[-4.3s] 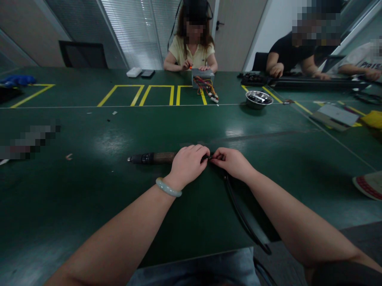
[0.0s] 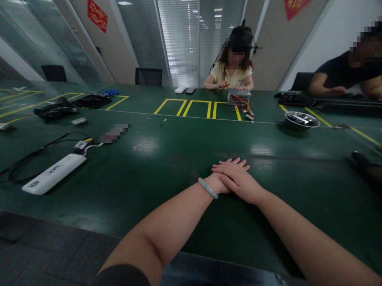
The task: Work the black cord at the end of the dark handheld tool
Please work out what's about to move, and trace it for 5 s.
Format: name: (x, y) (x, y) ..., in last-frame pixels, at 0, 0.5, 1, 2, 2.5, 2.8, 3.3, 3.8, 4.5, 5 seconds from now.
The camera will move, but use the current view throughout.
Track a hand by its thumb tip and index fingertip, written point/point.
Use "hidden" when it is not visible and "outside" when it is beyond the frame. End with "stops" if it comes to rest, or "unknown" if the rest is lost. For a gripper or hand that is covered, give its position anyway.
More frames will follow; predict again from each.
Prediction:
dark handheld electric tool with black cord: (371, 169) (371, 169) (371, 169) outside (314, 170) (254, 169) (208, 162) (217, 161) (222, 164) (220, 165)
right hand: (221, 178)/(212, 170) (222, 177)/(212, 171) (224, 176)/(216, 167) (378, 192)/outside (316, 183)/(330, 179) (264, 186)/(268, 170) (228, 169)/(226, 158) (257, 194)/(267, 195) (258, 167)/(261, 172) (259, 185)/(257, 183)

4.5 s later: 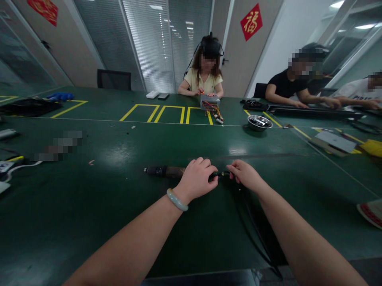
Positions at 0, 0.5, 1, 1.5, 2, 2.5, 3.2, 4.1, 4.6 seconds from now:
right hand: (226, 168)/(229, 172) (226, 186)/(226, 184) (222, 183)/(220, 184) (222, 180)/(224, 181) (222, 177)/(222, 178) stops

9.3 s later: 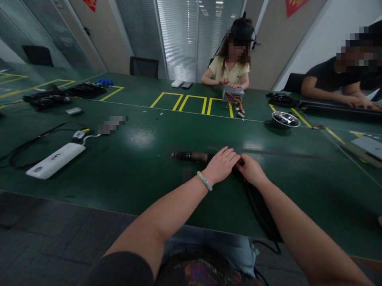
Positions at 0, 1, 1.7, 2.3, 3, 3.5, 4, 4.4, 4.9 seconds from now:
dark handheld electric tool with black cord: (206, 158) (302, 172) (298, 166) (305, 161) (313, 161) (313, 161) (313, 161) (313, 161) (313, 165)
left hand: (234, 163)/(241, 158) (226, 164)/(223, 152) (225, 162)/(223, 150) (226, 161)/(223, 149) (224, 166)/(228, 153) (223, 168)/(228, 154) (221, 165)/(227, 155) unknown
right hand: (236, 162)/(237, 162) (329, 203)/(332, 204) (236, 148)/(238, 144) (280, 155)/(301, 152) (200, 166)/(194, 156) (200, 164)/(196, 160) (204, 163)/(197, 158) (284, 161)/(293, 154) (315, 173)/(324, 178)

